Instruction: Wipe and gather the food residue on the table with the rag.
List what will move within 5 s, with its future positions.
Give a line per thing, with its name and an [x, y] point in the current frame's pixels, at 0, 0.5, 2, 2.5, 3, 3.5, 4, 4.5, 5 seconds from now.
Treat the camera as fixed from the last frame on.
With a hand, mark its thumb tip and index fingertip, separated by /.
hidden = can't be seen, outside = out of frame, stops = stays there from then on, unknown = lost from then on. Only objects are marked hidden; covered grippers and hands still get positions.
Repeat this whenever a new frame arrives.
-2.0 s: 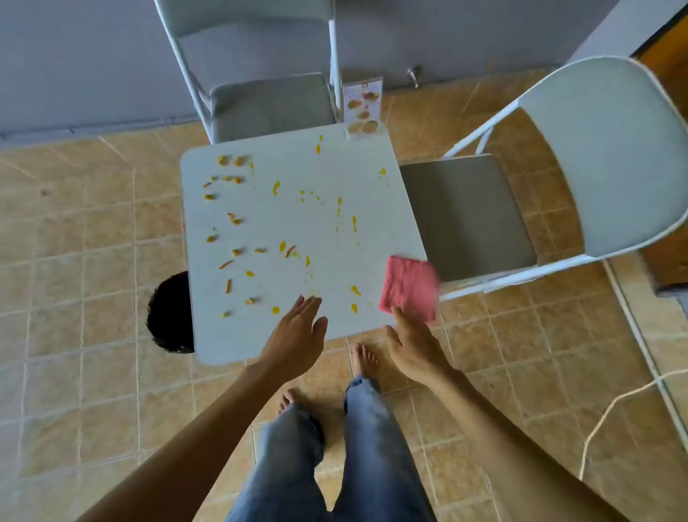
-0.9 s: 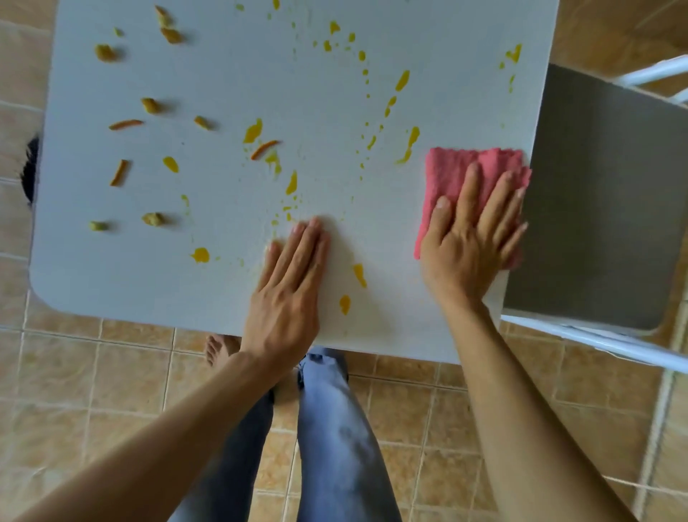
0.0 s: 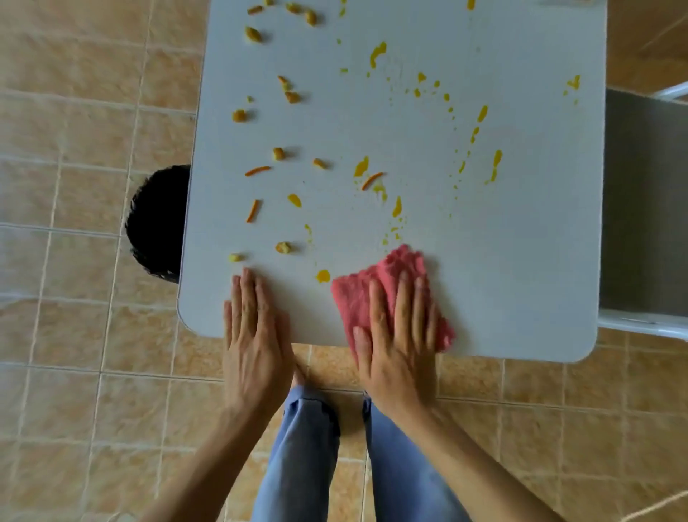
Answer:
pink rag: [391, 302] [320, 259] [368, 277] [381, 205] [338, 207] [428, 247] [483, 217] [562, 154] [535, 89]
left hand: [275, 315]/[253, 282] [265, 330]/[253, 284] [256, 297]/[244, 254] [289, 244]/[267, 209] [295, 243]/[273, 212] [292, 246]/[269, 208] [413, 174]/[394, 137] [413, 162]/[394, 126] [411, 161]/[392, 127]
right hand: [366, 321]/[386, 281] [298, 281]/[294, 240] [348, 286]/[371, 248] [354, 217]/[366, 180] [318, 226]/[310, 193] [407, 255]/[421, 219] [465, 230]/[470, 193] [546, 142]/[573, 126] [518, 99]/[528, 59]

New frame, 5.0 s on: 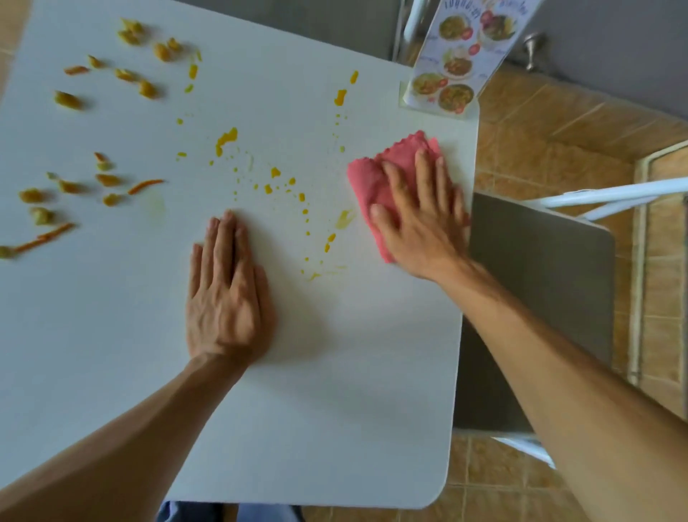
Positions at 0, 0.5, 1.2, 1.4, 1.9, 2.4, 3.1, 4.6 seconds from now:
pink rag: [404, 194] [398, 219] [280, 198] [322, 245] [325, 220] [330, 103] [288, 73] [206, 230]
left hand: [250, 267]/[231, 226] [252, 265]/[231, 223] [197, 233]/[190, 196] [200, 231]/[185, 185] [206, 232]/[191, 186] [208, 238]/[194, 190] [204, 228]/[193, 184] [126, 270]/[84, 240]
right hand: [381, 206]/[397, 163] [359, 215]/[398, 195] [245, 200]/[263, 168] [295, 245]/[322, 209] [305, 232]/[311, 185] [298, 98]/[324, 69] [258, 67]/[284, 33] [189, 249]/[183, 198]

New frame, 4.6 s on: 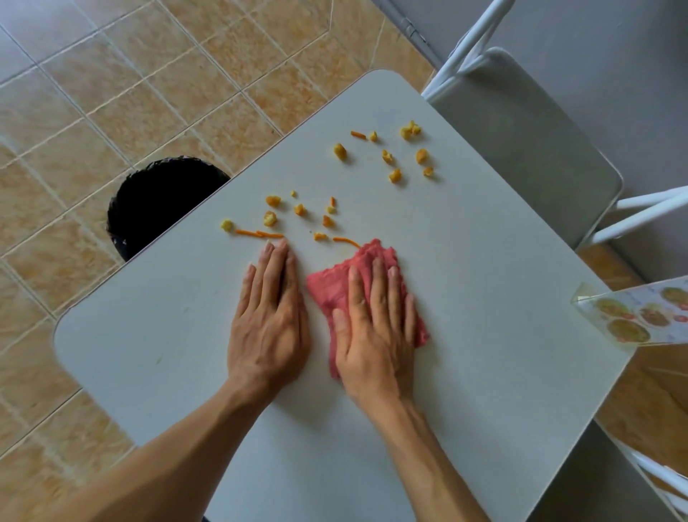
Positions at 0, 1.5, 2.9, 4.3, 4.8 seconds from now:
pink rag: [365, 303] [425, 138] [344, 228] [233, 323] [110, 358]
yellow-orange food scraps: [335, 196] [335, 196] [288, 228] stops
left hand: [293, 295]/[280, 252] [292, 301]/[281, 251] [287, 300]/[284, 258] [157, 263]/[184, 235] [13, 290]/[31, 253]
right hand: [344, 309]/[366, 268] [401, 130]/[414, 98] [319, 229]/[338, 190] [217, 320]/[244, 286] [82, 388]/[76, 344]

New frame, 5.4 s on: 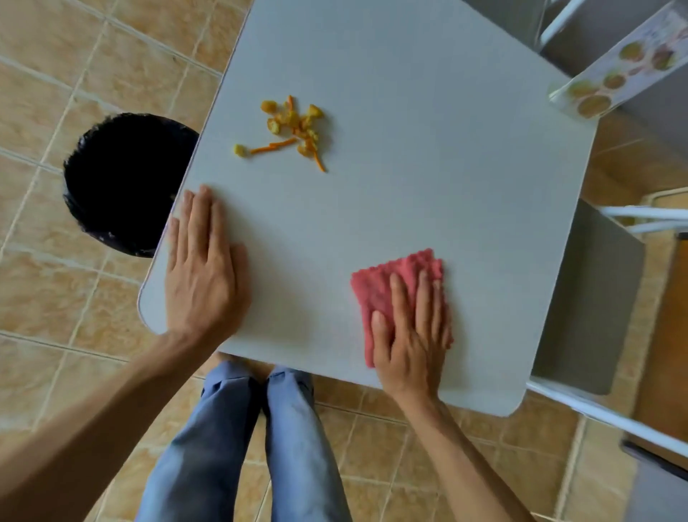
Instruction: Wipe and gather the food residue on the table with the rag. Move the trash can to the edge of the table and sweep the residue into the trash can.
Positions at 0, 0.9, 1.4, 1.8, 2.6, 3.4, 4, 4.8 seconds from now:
pink rag: [402, 305] [374, 317] [406, 258] [359, 178] [361, 200] stops
trash can with black liner: [131, 184] [131, 184] [131, 184] [131, 184] [131, 184] [123, 176] [90, 128] [165, 111]
left hand: [233, 241]/[206, 199] [234, 244]/[208, 201] [235, 245]/[209, 204] [236, 246]/[207, 205] [32, 174]/[35, 141] [57, 157]/[68, 116] outside/[3, 60] [76, 110]/[94, 34]
right hand: [382, 312]/[398, 278] [352, 316]/[376, 284] [387, 241]/[420, 236] [336, 169]/[371, 156] [101, 161]/[112, 121] [180, 188]/[191, 162] [181, 140]/[178, 94] [346, 176]/[367, 153]

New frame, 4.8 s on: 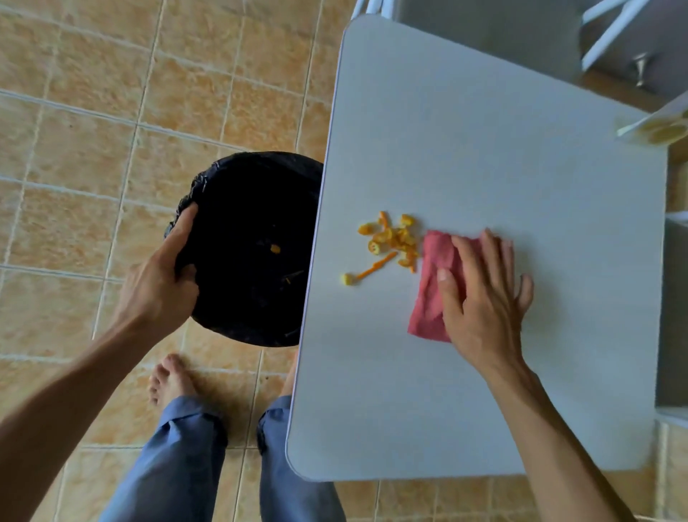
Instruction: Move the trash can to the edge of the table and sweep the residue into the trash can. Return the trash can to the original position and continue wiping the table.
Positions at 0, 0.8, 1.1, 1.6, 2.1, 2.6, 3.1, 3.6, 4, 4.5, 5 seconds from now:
pink rag: [460, 288] [408, 244] [339, 239] [444, 268] [354, 236] [398, 270] [398, 270] [398, 270] [398, 270] [398, 270] [399, 262]
trash can with black liner: [261, 249] [272, 252] [271, 251] [264, 253] [264, 254] [222, 264] [127, 259] [176, 252] [178, 258] stops
yellow-orange food scraps: [389, 243] [360, 238] [285, 243] [184, 256] stops
left hand: [184, 271]/[192, 199] [206, 282]/[212, 213] [207, 283]/[208, 213] [196, 291]/[190, 222] [195, 293]/[189, 226] [134, 313]/[122, 243] [30, 319]/outside [101, 283]/[93, 234] [122, 283]/[109, 239] [202, 281]/[186, 227] [362, 272]/[348, 230]
right hand: [447, 274]/[459, 243] [392, 230]/[409, 201] [322, 227]/[331, 196] [435, 256]/[452, 232] [363, 251]/[351, 193] [251, 246]/[260, 203] [225, 255]/[206, 210] [250, 271]/[245, 225] [239, 265]/[246, 238] [314, 233]/[323, 212] [390, 240]/[392, 213]

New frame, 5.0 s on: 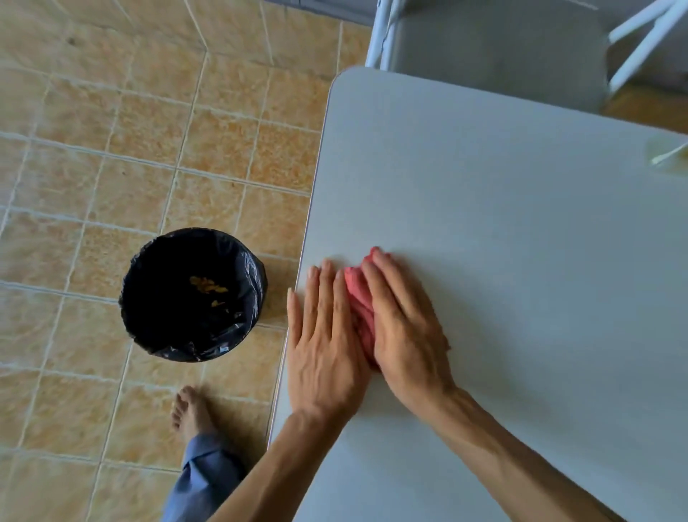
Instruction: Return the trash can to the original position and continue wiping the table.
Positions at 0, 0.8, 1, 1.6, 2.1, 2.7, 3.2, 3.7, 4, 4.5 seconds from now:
pink rag: [385, 309] [391, 152] [354, 145] [335, 212] [446, 235] [340, 336] [414, 361] [329, 456] [404, 468] [464, 472]
left hand: [344, 319]/[332, 275] [345, 328]/[331, 275] [345, 329]/[333, 273] [344, 326]/[332, 276] [320, 369]/[310, 311] [313, 437]/[298, 390] [278, 520]/[275, 461] outside/[200, 475] [282, 500]/[286, 444] [350, 481]/[329, 432]
right hand: [369, 288]/[376, 258] [348, 150]/[343, 120] [326, 160]/[309, 133] [311, 237]/[293, 208] [428, 226]/[435, 192] [320, 365]/[302, 325] [388, 367]/[393, 327] [295, 501]/[290, 446] [372, 483]/[381, 436] [452, 510]/[445, 464]

